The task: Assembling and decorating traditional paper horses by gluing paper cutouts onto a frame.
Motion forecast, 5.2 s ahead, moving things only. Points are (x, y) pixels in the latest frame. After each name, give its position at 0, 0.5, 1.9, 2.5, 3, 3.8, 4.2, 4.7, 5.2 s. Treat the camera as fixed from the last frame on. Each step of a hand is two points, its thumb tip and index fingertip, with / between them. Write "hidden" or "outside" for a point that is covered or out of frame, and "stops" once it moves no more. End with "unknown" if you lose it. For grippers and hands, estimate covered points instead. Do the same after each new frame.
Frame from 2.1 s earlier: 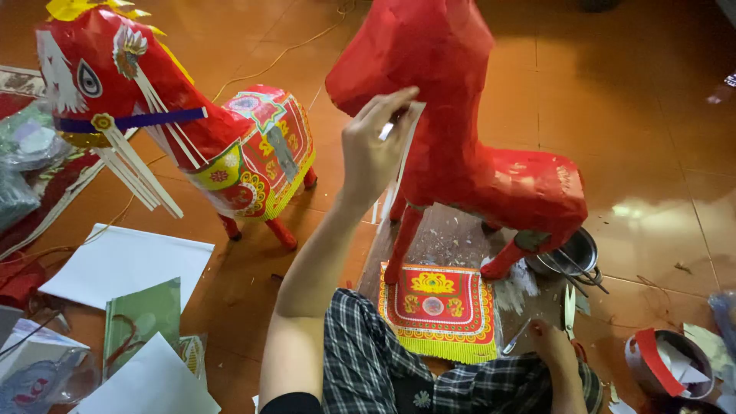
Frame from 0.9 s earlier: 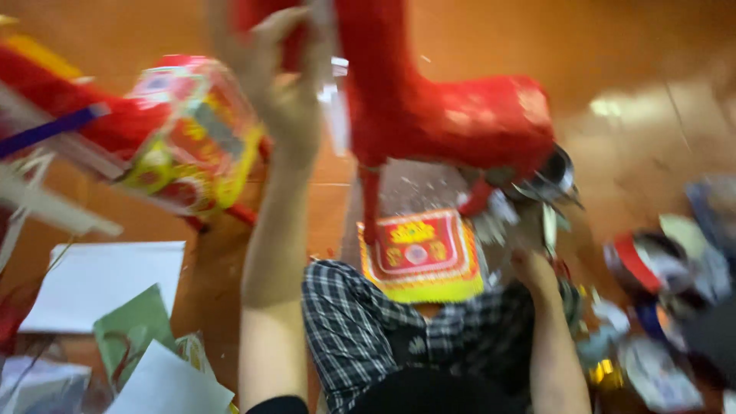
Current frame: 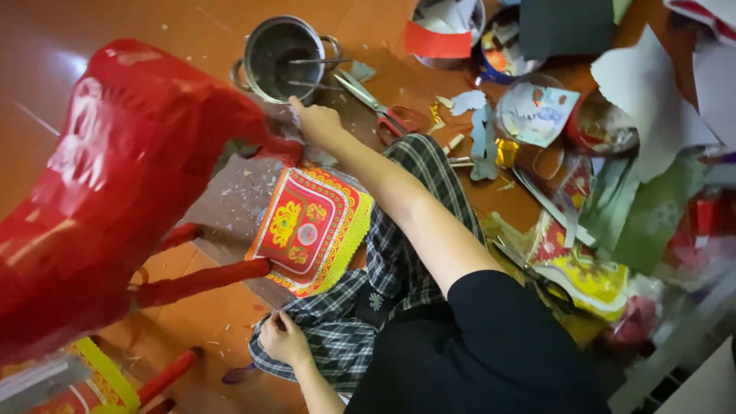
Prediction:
colorful dragon-head paper cutout: hidden hidden hidden hidden hidden (258, 273) (41, 307) outside hidden
left hand: (280, 311)/(278, 314) (281, 309)/(279, 312) (295, 267)/(295, 261) (291, 317)/(286, 316) (287, 309)/(282, 306) (258, 266)/(251, 275) (70, 334)/(29, 352) outside outside
right hand: (302, 125)/(294, 98) (443, 107)/(443, 112) (343, 157)/(344, 155) (289, 106)/(304, 105) (319, 122)/(315, 124) (286, 258)/(257, 234) (54, 272)/(51, 268) outside unknown

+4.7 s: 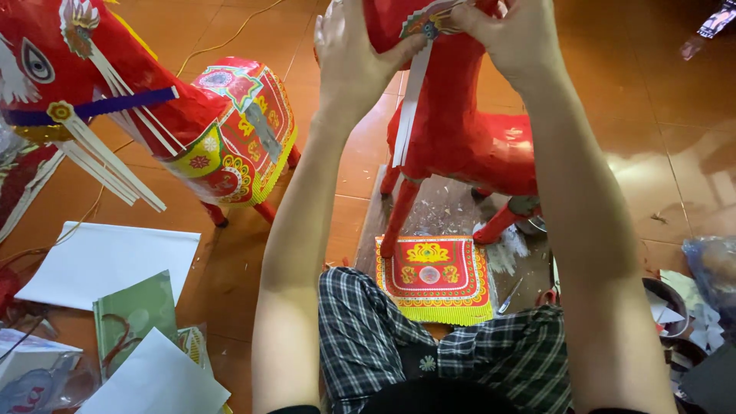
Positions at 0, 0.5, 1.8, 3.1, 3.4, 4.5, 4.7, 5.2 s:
grey paper cutout: hidden hidden outside (654, 230) (675, 232) (509, 244) (490, 249) (465, 231)
stack of grey paper cutouts: hidden hidden (658, 320) (629, 357) (612, 373) (614, 360) stops
left hand: (424, 41)/outside (374, 69)/(318, 50) (420, 300)/(420, 293) (484, 297)/(474, 288) (490, 303)/(477, 288) (437, 296)/(426, 278) (443, 299)/(429, 281) (437, 274)/(433, 257)

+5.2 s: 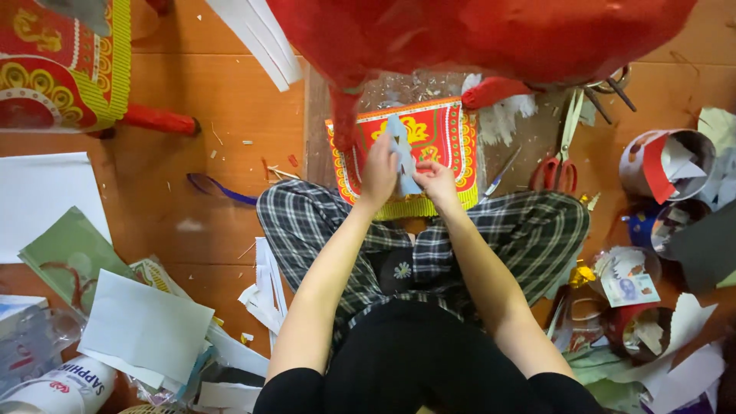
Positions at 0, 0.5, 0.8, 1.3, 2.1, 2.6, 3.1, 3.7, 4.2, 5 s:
grey paper cutout: (401, 153) (401, 148) (405, 149) (437, 46) stops
red and yellow paper saddle cloth: (403, 158) (403, 158) (403, 158) (392, 148) (404, 157) (398, 157) (408, 161) (443, 93) (436, 32) (464, 21)
left hand: (397, 153)/(391, 133) (418, 161)/(412, 129) (420, 168)/(412, 128) (391, 193)/(397, 175) (337, 148)/(314, 126) (386, 159)/(382, 134) (388, 180)/(389, 169) (327, 30)/(320, 40) outside/(305, 15) outside
right hand: (413, 173)/(418, 164) (414, 179)/(417, 170) (409, 204)/(407, 192) (438, 129)/(438, 112) (442, 129)/(443, 120) (423, 182)/(421, 180) (454, 160)/(452, 155) (574, 47)/(583, 55) outside/(565, 6) outside

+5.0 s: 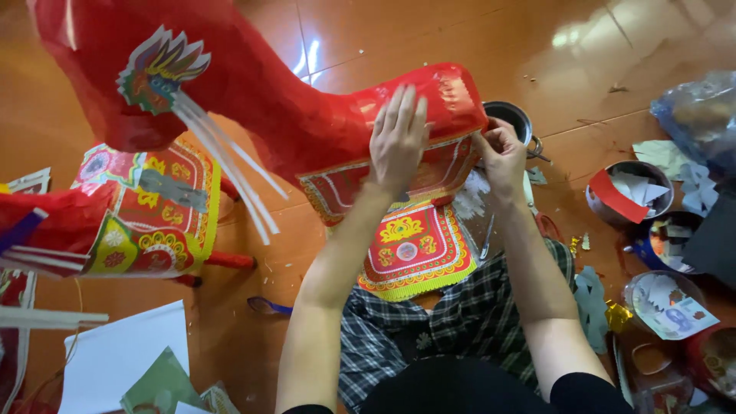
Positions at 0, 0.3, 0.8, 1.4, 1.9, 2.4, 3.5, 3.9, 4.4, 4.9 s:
red paper horse: (351, 132) (351, 132) (351, 132) (351, 132) (351, 132) (349, 140) (325, 187) (324, 176) stops
red and yellow paper saddle cloth: (408, 178) (404, 180) (393, 183) (398, 192) stops
white paper strip tassel: hidden hidden hidden hidden hidden hidden outside outside outside (276, 410)
left hand: (428, 119)/(418, 100) (422, 105)/(396, 93) (418, 105)/(393, 94) (424, 105)/(399, 71) (327, 239)/(313, 225) (341, 237)/(325, 220) (353, 249)/(331, 223) (317, 256)/(309, 249) outside (272, 409)/(270, 408)
right hand: (468, 135)/(476, 142) (465, 133)/(471, 140) (466, 136)/(477, 138) (475, 158)/(477, 143) (463, 204)/(460, 197) (428, 201)/(427, 190) (411, 275)/(414, 274) (399, 291)/(393, 283) (422, 297)/(420, 290) (404, 300)/(401, 297)

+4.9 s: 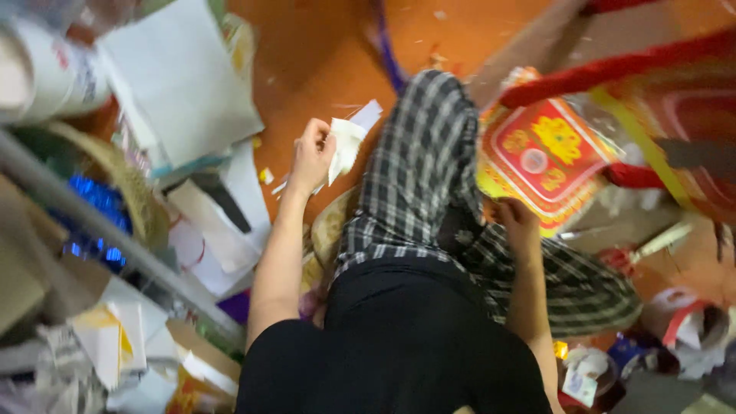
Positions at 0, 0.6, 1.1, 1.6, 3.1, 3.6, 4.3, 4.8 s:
white paper strip tassel: (343, 147) (547, 220) (521, 173) (522, 171) (542, 165) (538, 161) (535, 158) (544, 162)
thin glue brush: hidden hidden (725, 230) (672, 229) (577, 185) (580, 159) (535, 196) (545, 204)
left hand: (336, 141)/(334, 137) (512, 222)/(512, 207) (504, 188)/(491, 165) (504, 196)/(501, 174) (507, 186)/(512, 172) (518, 180)/(508, 173) (510, 183)/(512, 176) (512, 181)/(511, 170)
right hand: (504, 206)/(500, 198) (605, 220)/(612, 217) (705, 226)/(704, 231) (674, 223)/(685, 215) (565, 214)/(568, 203) (564, 197)/(570, 177) (525, 234)/(535, 211) (535, 235)/(544, 214)

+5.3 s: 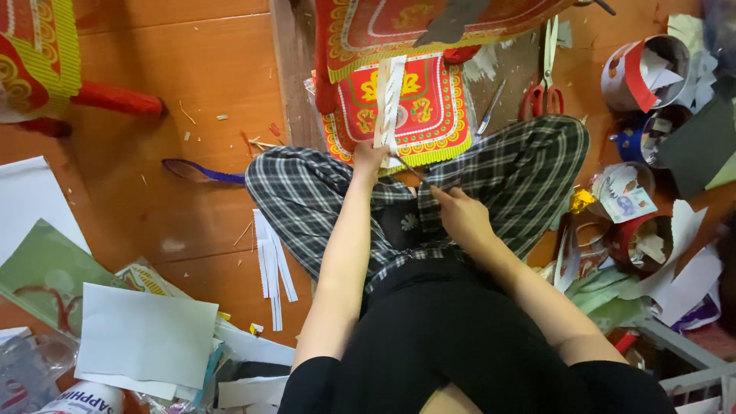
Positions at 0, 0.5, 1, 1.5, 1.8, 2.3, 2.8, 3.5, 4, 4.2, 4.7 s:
white paper strip tassel: (389, 106) (383, 110) (382, 110) (382, 116) (375, 118) (366, 117) (370, 114) (375, 115) (366, 130) (365, 143) (373, 142)
thin glue brush: (412, 171) (406, 184) (409, 181) (405, 168) (391, 149) (364, 105) (379, 102) (429, 177) (547, 24) outside (566, 1)
left hand: (390, 149)/(385, 144) (389, 135)/(392, 137) (378, 134)/(376, 137) (385, 151)/(378, 131) (384, 151)/(373, 130) (379, 149)/(371, 132) (377, 141)/(372, 126) (379, 147)/(376, 132) (379, 165)/(371, 142) (375, 170)/(377, 152) (366, 165)/(369, 154)
right hand: (447, 204)/(432, 186) (435, 214)/(419, 198) (436, 209)/(422, 192) (436, 201)/(420, 179) (415, 187)/(407, 161) (391, 139)/(390, 136) (404, 139)/(399, 121) (452, 200)/(442, 186) (523, 59)/(523, 46) (497, 53)/(507, 26) (396, 170)/(395, 166)

